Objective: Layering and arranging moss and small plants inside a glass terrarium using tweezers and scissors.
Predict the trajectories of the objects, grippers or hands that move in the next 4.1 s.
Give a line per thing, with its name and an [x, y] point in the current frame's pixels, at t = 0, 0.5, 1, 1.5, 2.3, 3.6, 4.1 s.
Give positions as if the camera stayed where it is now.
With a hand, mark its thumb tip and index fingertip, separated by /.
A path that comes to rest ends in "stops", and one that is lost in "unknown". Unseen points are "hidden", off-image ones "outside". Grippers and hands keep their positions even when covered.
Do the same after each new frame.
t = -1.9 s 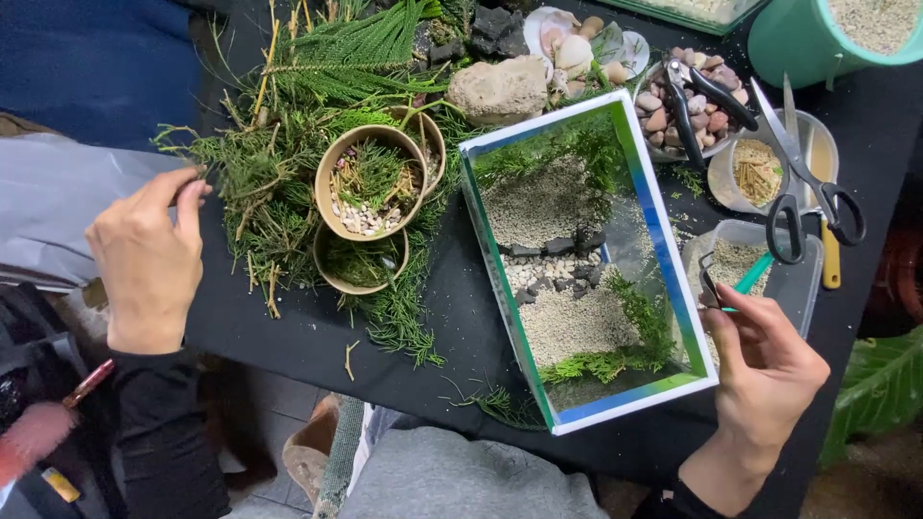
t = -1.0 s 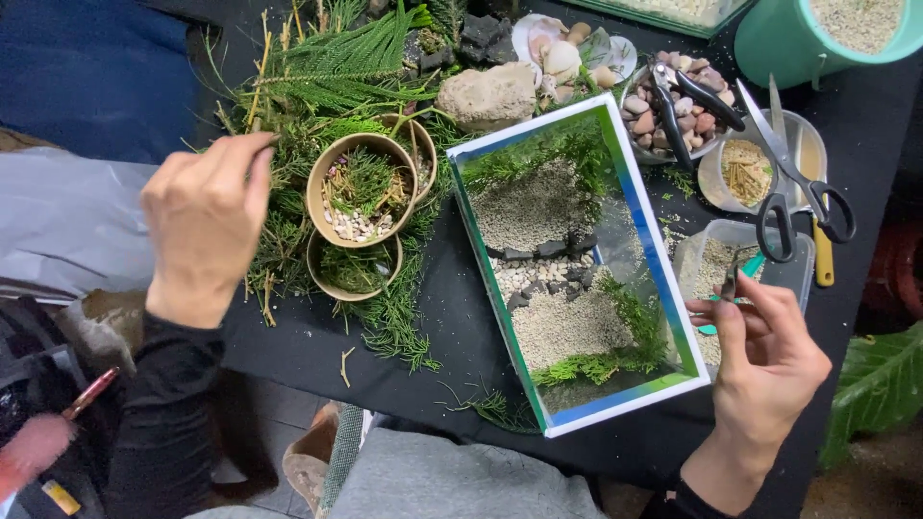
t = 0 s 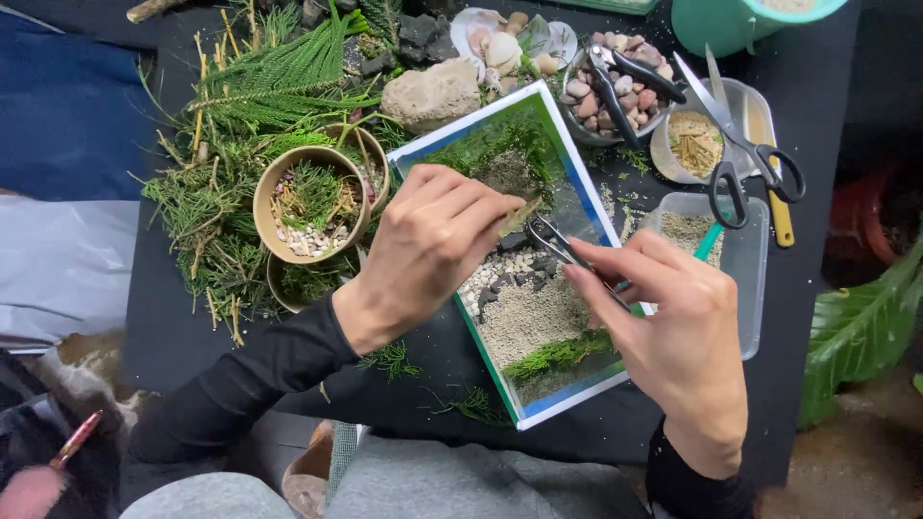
curved metal tweezers: [574, 259] [569, 251] [562, 249] [561, 245] hidden hidden hidden
thin brown-stemmed conifer sprig: [522, 212] [516, 209] [510, 200] [495, 196] hidden hidden hidden
left hand: [510, 223]/[517, 202] [506, 215]/[513, 201] [506, 216]/[502, 204] [505, 229]/[474, 176] [451, 188]/[410, 197] [476, 212]/[401, 209] [460, 212]/[379, 204]
right hand: [568, 270]/[569, 245] [567, 261]/[564, 235] [561, 258]/[556, 235] [555, 249]/[551, 228] [512, 206]/[507, 203] [484, 193]/[510, 215] [486, 192]/[511, 211]

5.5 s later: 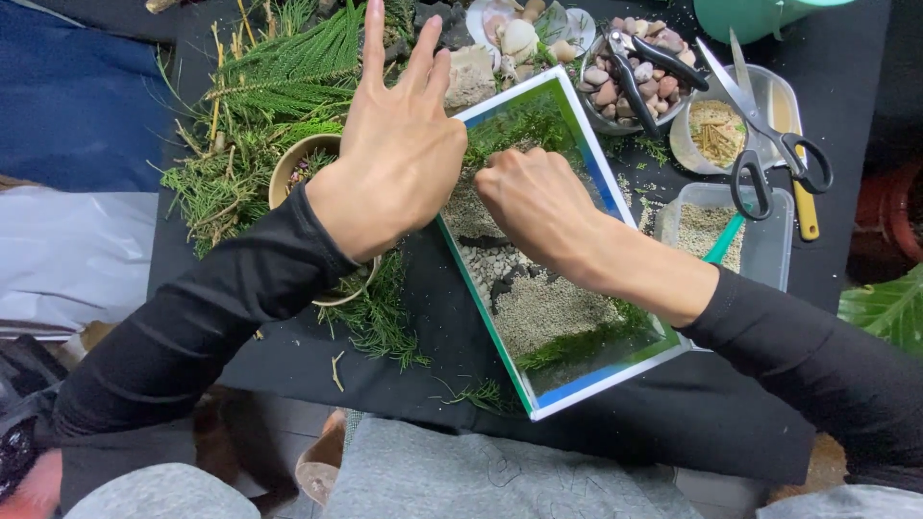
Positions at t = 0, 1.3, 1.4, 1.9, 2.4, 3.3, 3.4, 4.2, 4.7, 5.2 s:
left hand: [447, 158]/[415, 187] [457, 170]/[412, 186] [458, 174]/[414, 183] [449, 171]/[411, 189] [455, 165]/[407, 191] stops
right hand: [493, 179]/[514, 203] [496, 171]/[503, 202] [495, 172]/[502, 201] [495, 171]/[503, 203] [502, 170]/[516, 211] [493, 166]/[509, 208] [494, 169]/[509, 210] [504, 182]/[505, 204] [495, 174]/[502, 186] [492, 164]/[502, 189]

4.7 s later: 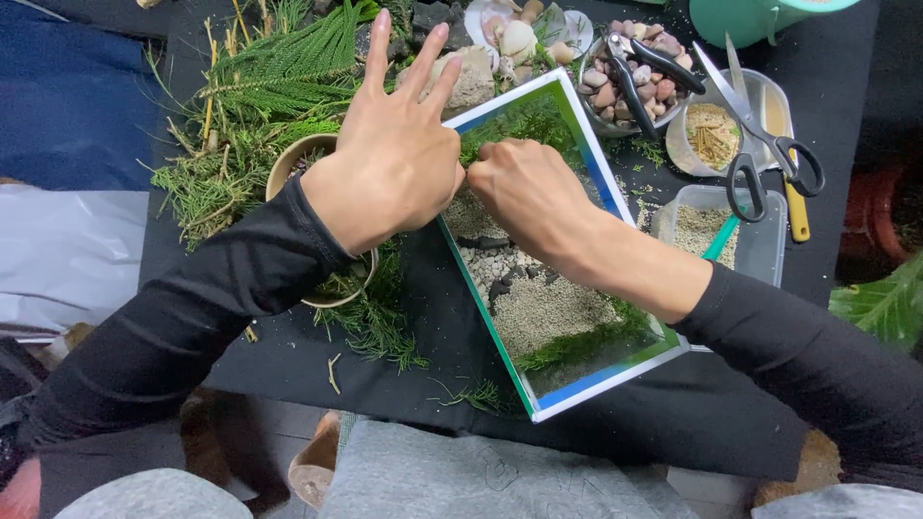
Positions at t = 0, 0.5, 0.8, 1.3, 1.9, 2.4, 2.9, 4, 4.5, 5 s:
right hand: [495, 175]/[501, 187] [492, 165]/[502, 190] [500, 174]/[507, 187] [496, 169]/[503, 186] [497, 175]/[505, 190] [495, 171]/[503, 187] [500, 180]/[511, 195] [510, 182]/[512, 191] [525, 191]/[521, 188] [537, 175]/[527, 194]

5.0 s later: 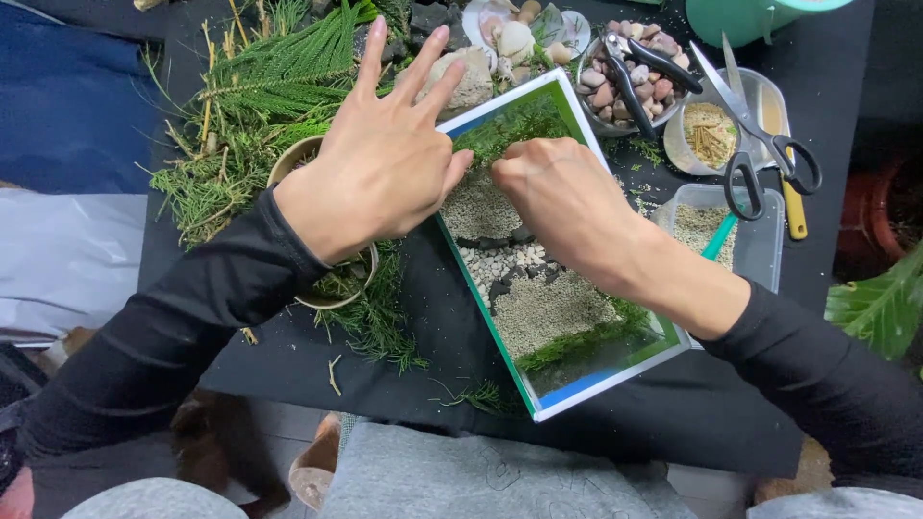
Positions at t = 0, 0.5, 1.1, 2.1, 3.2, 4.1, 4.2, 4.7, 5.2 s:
left hand: [476, 165]/[405, 181] [482, 165]/[399, 192] [482, 163]/[399, 192] [482, 164]/[406, 188] [485, 163]/[403, 192] [483, 160]/[402, 193] [485, 162]/[405, 191] [490, 162]/[411, 194] [494, 162]/[412, 192]
right hand: [535, 175]/[525, 193] [521, 166]/[509, 184] [510, 172]/[493, 189] [508, 179]/[491, 200] [509, 185]/[510, 213] [512, 176]/[501, 208] [512, 176]/[497, 205] [514, 179]/[504, 216] [525, 175]/[514, 206]

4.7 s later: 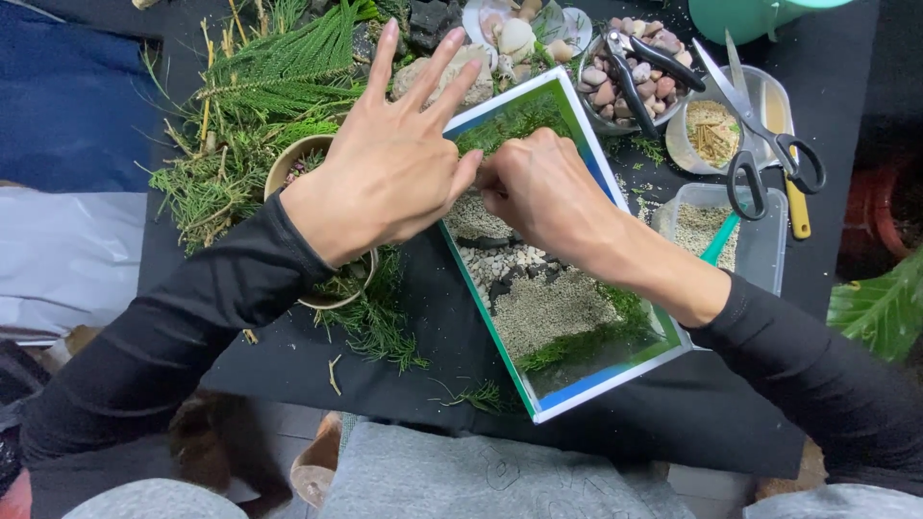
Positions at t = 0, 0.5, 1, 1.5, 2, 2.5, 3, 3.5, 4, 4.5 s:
curved metal tweezers: hidden [480, 193] hidden hidden hidden [668, 252] [657, 254] stops
woody conifer twig: hidden hidden hidden hidden hidden hidden [213, 218] [212, 190] hidden hidden
left hand: [489, 163]/[409, 195] [493, 163]/[411, 193] [498, 122]/[451, 142] [491, 111]/[442, 121] [393, 92]/[352, 102] [183, 173]/[174, 185] [205, 253]/[175, 248] [181, 210]/[171, 204] [242, 287]/[214, 266] [239, 289]/[226, 275]
right hand: [513, 179]/[503, 217] [524, 175]/[513, 207] [512, 160]/[493, 178] [506, 160]/[502, 188] [537, 167]/[514, 173] [696, 258]/[701, 244] [665, 269]/[669, 245] stops

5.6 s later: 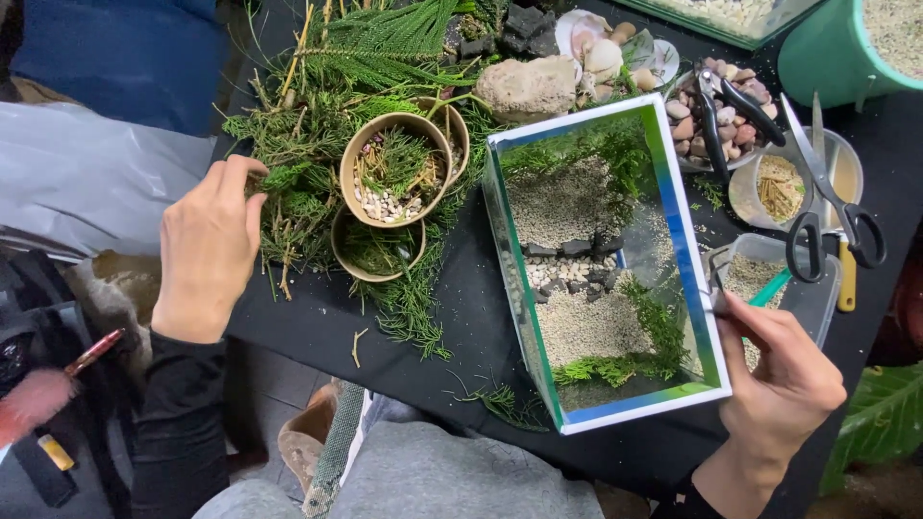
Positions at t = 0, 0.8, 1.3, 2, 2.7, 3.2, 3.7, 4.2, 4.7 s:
curved metal tweezers: [718, 296] [725, 295] [892, 306] [794, 212] [803, 216] [806, 233] [727, 261] [703, 215] [702, 208]
bushy green conifer sprig: [284, 177] [270, 144] [402, 81] [705, 203] [678, 194] [679, 145] [692, 141] [690, 146] [685, 149]
left hand: [262, 196]/[258, 174] [241, 167]/[238, 124] [357, 77]/[376, 62] [677, 230]/[676, 231] [619, 176]/[635, 167] [601, 138]/[610, 128] [633, 140]/[629, 135] [634, 146]/[629, 141] [628, 146]/[627, 140]
right hand: [717, 314]/[734, 293] [717, 317]/[741, 291] [809, 301]/[861, 297] [706, 228]/[719, 187] [705, 212]/[722, 193] [802, 266]/[794, 204] [716, 259]/[715, 234] [685, 213]/[686, 187] [685, 204]/[688, 184]

